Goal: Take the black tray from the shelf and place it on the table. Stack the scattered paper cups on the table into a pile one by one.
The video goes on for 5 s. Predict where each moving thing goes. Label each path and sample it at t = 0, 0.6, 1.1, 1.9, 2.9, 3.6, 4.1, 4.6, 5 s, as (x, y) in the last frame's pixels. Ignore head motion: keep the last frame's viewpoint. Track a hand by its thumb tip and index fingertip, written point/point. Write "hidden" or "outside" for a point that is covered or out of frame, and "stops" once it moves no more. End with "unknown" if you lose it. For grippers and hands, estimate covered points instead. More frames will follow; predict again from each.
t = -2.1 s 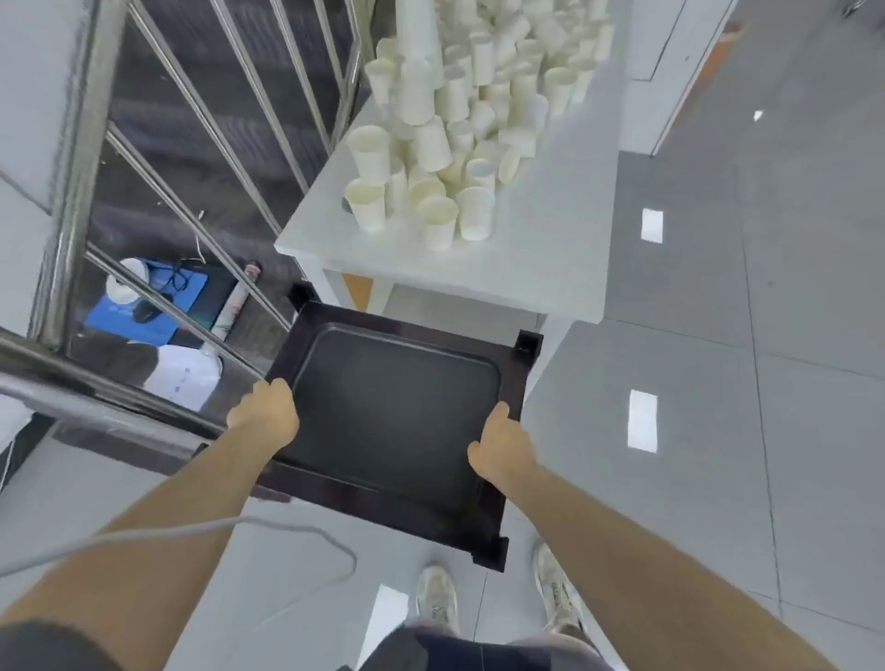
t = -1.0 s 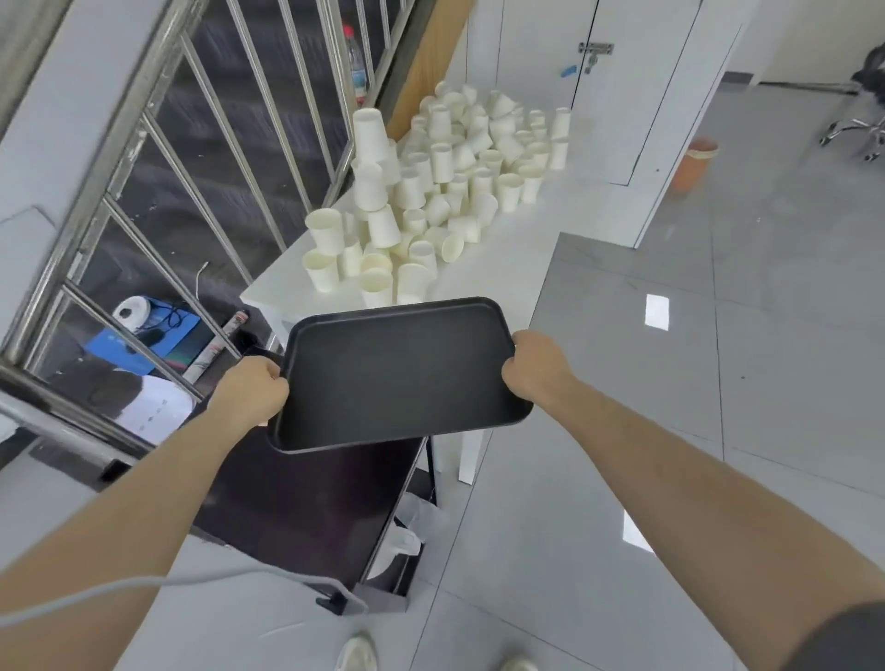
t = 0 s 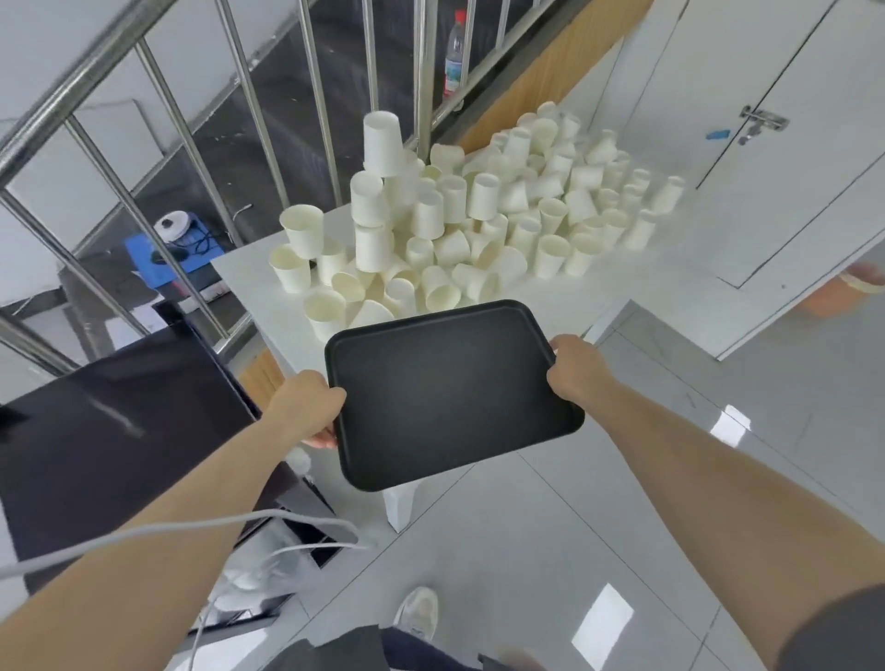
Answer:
black tray: (452, 393) (449, 398) (434, 400) (419, 398) stops
white paper cup: (383, 143) (383, 143) (383, 143) (383, 143) (382, 136) (383, 139) (366, 123) (350, 116) (339, 123)
left hand: (330, 394)/(333, 413) (381, 446)/(382, 446) (364, 437)/(359, 442) (375, 324)/(380, 332) (408, 140)/(368, 103) (399, 138)/(375, 109) (381, 117)/(352, 90) (361, 118)/(331, 81) (346, 111)/(316, 81)
right hand: (563, 366)/(553, 355) (530, 333)/(525, 329) (512, 337)/(511, 333) (491, 267)/(486, 267) (454, 192)/(452, 194) (392, 194)/(359, 186) (397, 206)/(362, 196) (393, 189)/(348, 176) (391, 194)/(354, 182)

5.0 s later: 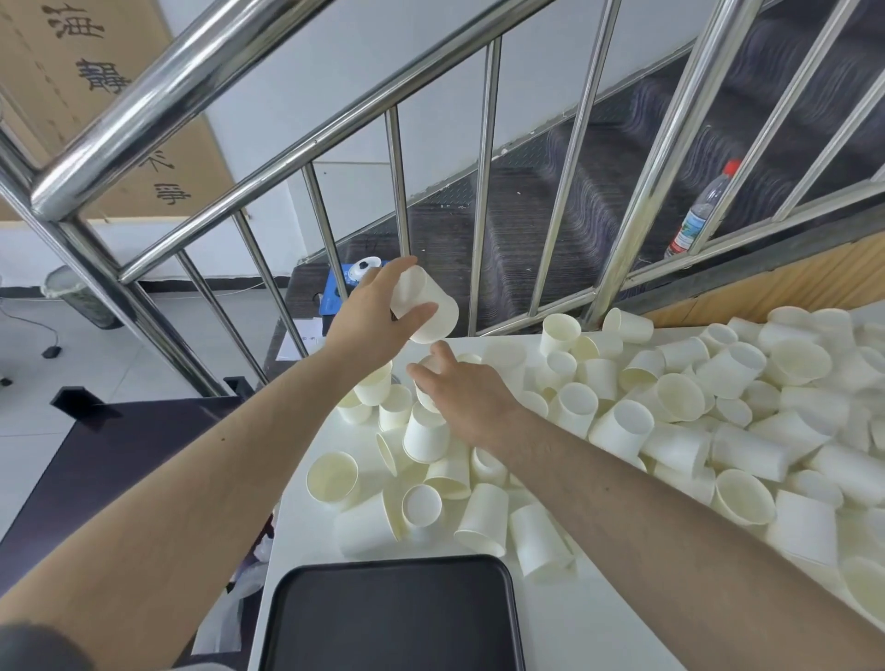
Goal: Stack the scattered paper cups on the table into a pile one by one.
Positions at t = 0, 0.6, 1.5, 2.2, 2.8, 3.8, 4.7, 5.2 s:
white paper cup: (425, 304) (374, 326) (421, 414) (439, 420) (408, 412) (417, 411) (417, 428) (351, 546)
white paper cup: (431, 392) (472, 350) (466, 380) (448, 409) (409, 408) (419, 408) (422, 424) (354, 535)
white paper cup: (503, 369) (503, 369) (503, 369) (503, 369) (498, 370) (460, 401) (429, 419) (359, 521)
left hand: (430, 300)/(415, 255) (383, 342)/(349, 326) (424, 444)/(421, 383) (466, 448)/(436, 373) (427, 444)/(405, 382) (432, 442)/(422, 378) (452, 461)/(426, 396) (377, 556)/(369, 470)
right hand: (459, 401)/(423, 367) (469, 356)/(493, 325) (447, 395)/(474, 332) (432, 409)/(453, 372) (480, 373)/(498, 317) (451, 426)/(468, 348) (416, 426)/(419, 412) (400, 462)/(407, 447)

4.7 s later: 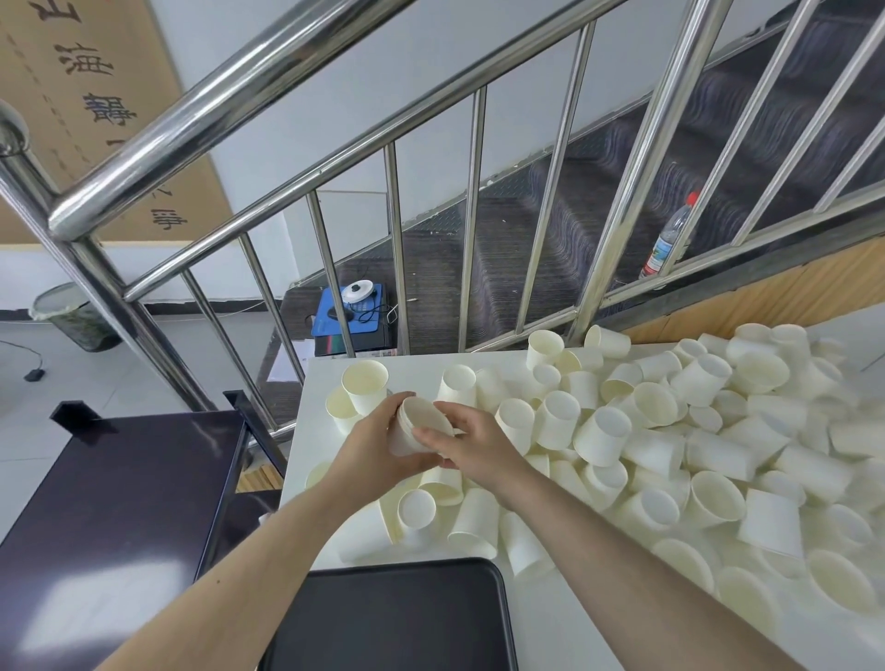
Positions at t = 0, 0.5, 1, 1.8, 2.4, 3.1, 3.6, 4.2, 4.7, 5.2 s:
white paper cup: (413, 430) (352, 542) (311, 616) (304, 611) stops
white paper cup: (418, 426) (355, 531) (312, 616) (300, 616) (300, 616) (300, 616) (300, 616) (300, 616) hidden hidden
white paper cup: (425, 422) (358, 519) (314, 614) (304, 609) stops
white paper cup: (365, 385) (365, 385) (365, 385) (365, 385) (365, 385) (379, 382) (371, 411) (388, 434) (400, 437) (414, 437)
white paper cup: hidden (419, 436) (419, 436) (419, 436) (419, 436) (417, 439) (422, 391) (433, 421) (418, 424) (420, 433)
left hand: (446, 459)/(422, 400) (378, 548)/(369, 470) (302, 647)/(326, 575) (358, 454)/(358, 419) (387, 389)/(382, 346) (384, 396)/(386, 357) (381, 431)/(380, 386) (402, 461)/(389, 396) (424, 463)/(414, 419) (438, 461)/(424, 420)
right hand: (413, 425)/(416, 413) (398, 461)/(404, 449) (395, 492)/(395, 478) (408, 472)/(411, 439) (417, 425)/(418, 381) (414, 438)/(415, 405) (428, 386)/(448, 381) (416, 441)/(436, 384) (413, 417)/(427, 407) (448, 410)/(459, 401)

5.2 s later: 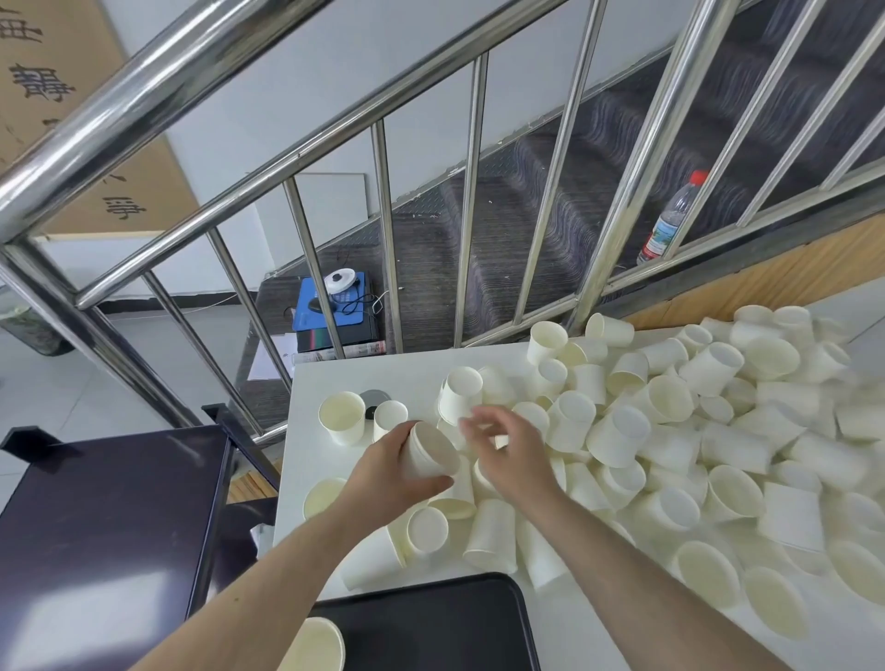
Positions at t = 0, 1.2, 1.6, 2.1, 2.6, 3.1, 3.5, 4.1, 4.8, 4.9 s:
white paper cup: (425, 455) (401, 429) (403, 441) (415, 460) (430, 454) (429, 457) (427, 446) (429, 460) (424, 517) (422, 529)
white paper cup: (430, 450) (405, 425) (408, 437) (421, 453) (436, 450) (433, 454) (431, 443) (432, 458) (426, 518) (425, 530)
white paper cup: (460, 394) (431, 400) (439, 425) (440, 430) (443, 446) (437, 451) (435, 440) (437, 455) (432, 516) (430, 528)
white paper cup: (528, 422) (528, 422) (528, 422) (528, 422) (528, 422) (515, 430) (474, 420) (486, 432) (441, 515) (438, 526)
left hand: (453, 481)/(433, 434) (429, 449)/(407, 410) (430, 469)/(418, 419) (443, 488)/(429, 438) (460, 479)/(444, 433) (453, 487)/(437, 438) (449, 476)/(434, 430) (452, 495)/(435, 444) (461, 563)/(443, 503) (455, 578)/(436, 506)
right hand: (460, 423)/(469, 410) (436, 394)/(454, 379) (435, 445)/(443, 387) (438, 424)/(453, 402) (431, 444)/(444, 413) (519, 437)/(515, 396) (475, 421)/(496, 392) (467, 420)/(493, 397) (422, 517)/(426, 501) (415, 531)/(428, 509)

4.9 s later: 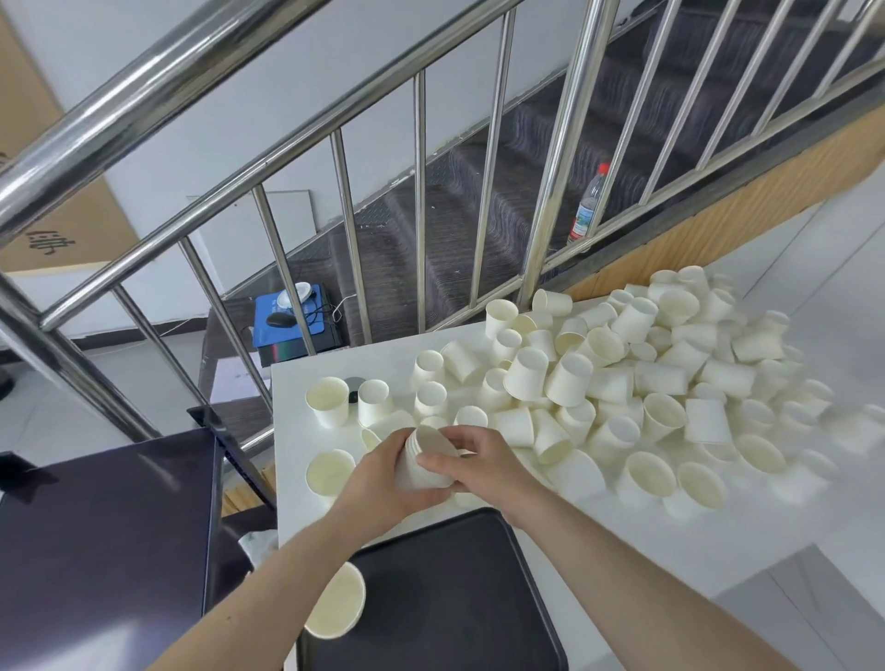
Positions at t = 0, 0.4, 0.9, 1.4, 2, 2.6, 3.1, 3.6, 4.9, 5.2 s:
white paper cup: (420, 462) (375, 504) (326, 589) (339, 597) (329, 600) (329, 600) (329, 600) (329, 600) hidden hidden
white paper cup: (423, 459) (376, 501) (325, 587) (339, 596) (329, 600) (329, 600) (329, 600) (329, 600) hidden hidden
white paper cup: (427, 457) (376, 499) (327, 585) (340, 595) (329, 600) (329, 600) (329, 600) (329, 600) hidden hidden
white paper cup: (434, 452) (380, 495) (333, 574) (347, 588) (336, 606) stops
white paper cup: (330, 475) (330, 475) (330, 475) (330, 475) (339, 473) (346, 449) (358, 454) (345, 451) (325, 462) (340, 456)
white paper cup: (420, 484) (420, 484) (420, 484) (420, 484) (416, 481) (372, 432) (394, 438) (368, 429) (330, 458) (345, 451)
white paper cup: (374, 512) (374, 512) (374, 512) (374, 512) (374, 512) (374, 512) (374, 512) (374, 512) (365, 430) (352, 441)
left hand: (454, 491)/(430, 439) (393, 534)/(377, 448) (338, 619)/(337, 531) (369, 620)/(351, 538) (336, 492)/(337, 437) (362, 467)/(343, 420) (373, 474)/(362, 424) (371, 469)/(343, 415) (343, 483)/(325, 437) (364, 476)/(337, 424)
right hand: (417, 455)/(424, 440) (422, 457)/(417, 450) (394, 485)/(387, 467) (417, 498)/(406, 462) (426, 491)/(400, 465) (372, 442)/(398, 421) (377, 428)/(397, 401) (353, 444)/(373, 401) (381, 422)/(390, 435) (356, 440)/(379, 457)

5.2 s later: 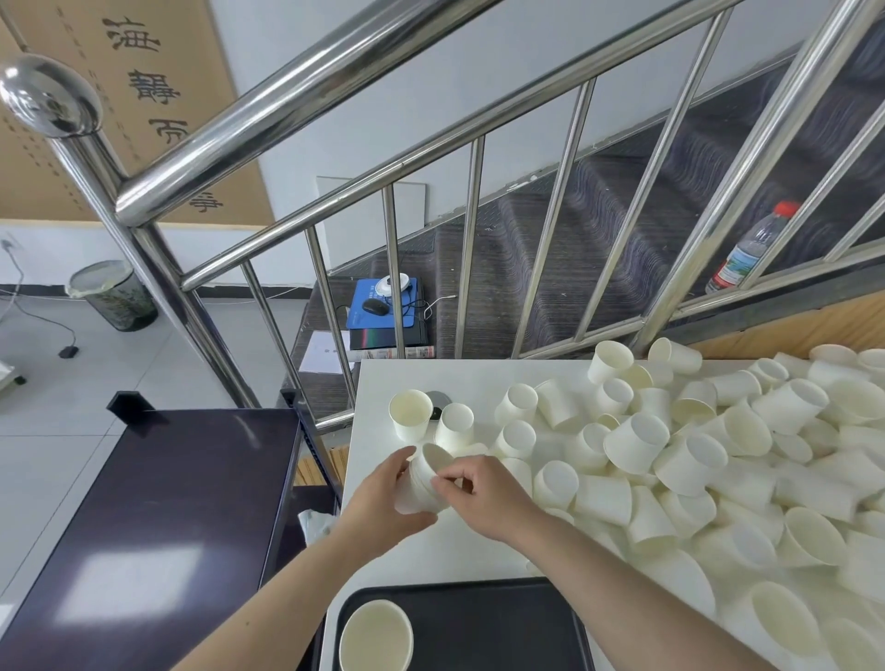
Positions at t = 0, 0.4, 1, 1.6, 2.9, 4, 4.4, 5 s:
white paper cup: (430, 476) (419, 490) (406, 489) (407, 482) stops
white paper cup: (465, 464) (465, 464) (454, 475) (452, 486) (462, 485) stops
white paper cup: (411, 415) (411, 415) (411, 415) (410, 408) hidden hidden (403, 435) (403, 435)
white paper cup: (455, 426) (455, 426) (455, 426) (455, 426) (457, 403) (483, 412) (464, 423) (463, 490)
left hand: (435, 517)/(417, 448) (431, 521)/(415, 458) (429, 527)/(408, 461) (430, 426)/(431, 422) (465, 410)/(444, 361) (470, 447)/(448, 375) (481, 437)/(480, 376) (464, 512)/(478, 457)
right hand: (436, 478)/(456, 504) (440, 484)/(447, 510) (462, 464)/(468, 465) (474, 472)/(479, 480) (480, 387)/(470, 392) (502, 390)/(497, 398) (514, 435)/(502, 425) (519, 501)/(506, 481)

